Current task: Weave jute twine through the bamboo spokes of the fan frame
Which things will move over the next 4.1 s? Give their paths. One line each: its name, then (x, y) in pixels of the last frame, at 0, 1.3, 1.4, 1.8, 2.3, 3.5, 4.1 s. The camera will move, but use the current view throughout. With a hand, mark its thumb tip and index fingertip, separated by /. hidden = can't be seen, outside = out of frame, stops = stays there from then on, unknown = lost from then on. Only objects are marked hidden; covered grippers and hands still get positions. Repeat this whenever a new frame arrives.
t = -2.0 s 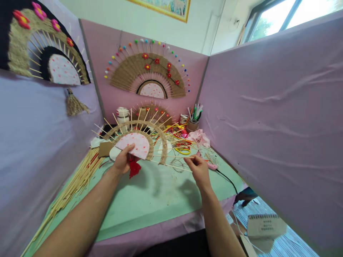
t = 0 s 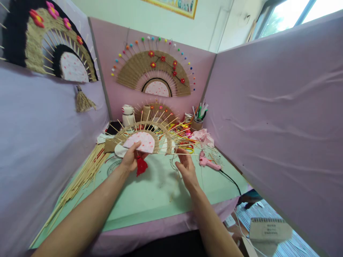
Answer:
strand of jute twine: (175, 163) (178, 166) (178, 167) (176, 173) (174, 176) (178, 165) (181, 164)
right hand: (175, 162)/(178, 150) (177, 159)/(182, 153) (175, 160)/(179, 151) (175, 162)/(175, 166) (172, 166)/(169, 167) (179, 160)/(180, 162) (189, 159)/(189, 161)

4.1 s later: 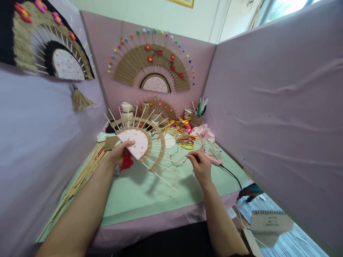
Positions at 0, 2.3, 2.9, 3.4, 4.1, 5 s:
bamboo fan frame with pink center and red tassel: (138, 136) (172, 149) (169, 146) (165, 142) (156, 136) (158, 137)
strand of jute twine: (180, 160) (186, 153) (184, 157) (189, 167) (189, 167) (191, 162)
left hand: (135, 143)/(135, 141) (154, 145)/(156, 152) (158, 168)/(174, 166) (153, 167)/(171, 159) (149, 158)/(163, 146) (148, 160)/(164, 150)
right hand: (188, 155)/(189, 157) (183, 150)/(186, 149) (180, 155)/(182, 148) (190, 155)/(189, 151) (191, 164)/(190, 163) (197, 152)/(200, 147)

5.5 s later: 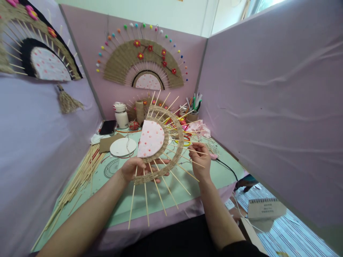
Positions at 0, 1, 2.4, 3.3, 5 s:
bamboo fan frame with pink center and red tassel: (160, 142) (153, 138) (161, 148) (158, 150) (153, 154)
left hand: (144, 169)/(166, 158) (140, 162)/(158, 149) (141, 174)/(163, 161) (146, 151)/(153, 146) (138, 153)/(145, 150)
right hand: (190, 147)/(193, 144) (198, 147)/(205, 140) (189, 147)/(189, 150) (190, 150)/(190, 149) (187, 145)/(190, 144)

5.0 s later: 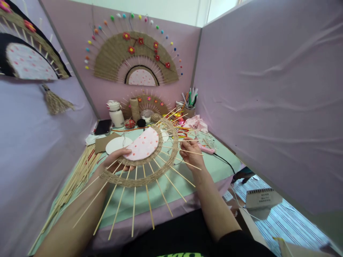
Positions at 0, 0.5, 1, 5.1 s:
bamboo fan frame with pink center and red tassel: (148, 152) (139, 149) (140, 154) (149, 171)
strand of jute twine: (179, 152) (180, 150) (184, 151) (179, 160)
left hand: (133, 152)/(141, 149) (127, 150)/(133, 149) (127, 154)/(132, 157) unknown
right hand: (182, 141)/(186, 140) (191, 140)/(194, 140) (194, 140)/(197, 140) (178, 153)/(174, 152)

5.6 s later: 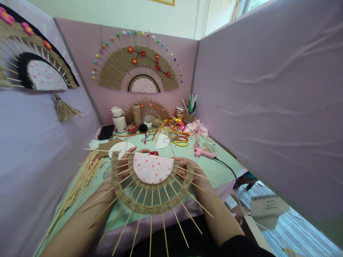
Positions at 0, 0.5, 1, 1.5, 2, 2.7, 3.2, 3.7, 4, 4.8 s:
bamboo fan frame with pink center and red tassel: (153, 178) (154, 156) (146, 147) (143, 149) (135, 143) (130, 141) (121, 139) (125, 139) (122, 139) (138, 144)
strand of jute twine: (181, 168) hidden hidden hidden (164, 162) (166, 162) (169, 158) (172, 157) stops
right hand: (178, 163)/(172, 159) (179, 155)/(177, 154) (165, 157)/(163, 152) (163, 157)/(162, 154) (173, 151)/(165, 157) (174, 153)/(169, 158) (180, 159)/(180, 151) (183, 154)/(184, 150) (179, 156)/(180, 153) (177, 153)/(178, 156)

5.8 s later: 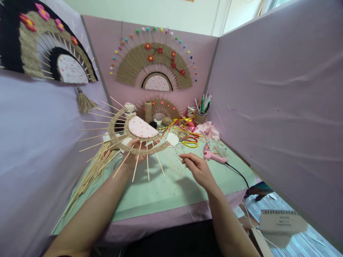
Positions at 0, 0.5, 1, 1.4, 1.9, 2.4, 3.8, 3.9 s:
bamboo fan frame with pink center and red tassel: (138, 134) (135, 134) (138, 134) (144, 136) (143, 145) (154, 165) (160, 178) (160, 178)
strand of jute twine: (179, 156) (177, 151) (174, 151) (180, 147) (186, 144) (179, 132) (168, 137) (168, 137)
left hand: (141, 138)/(149, 134) (138, 137)/(146, 133) (142, 139)/(150, 134) (149, 143)/(153, 133) (161, 154)/(163, 154) (141, 145)/(157, 145) (165, 143)/(163, 139) (166, 143)/(162, 139)
right hand: (185, 159)/(179, 157) (183, 160)/(178, 155) (179, 162)/(172, 154) (181, 156)/(179, 149) (189, 147)/(185, 143) (185, 136)/(180, 136) (172, 133)/(174, 137) (173, 133)/(175, 137)

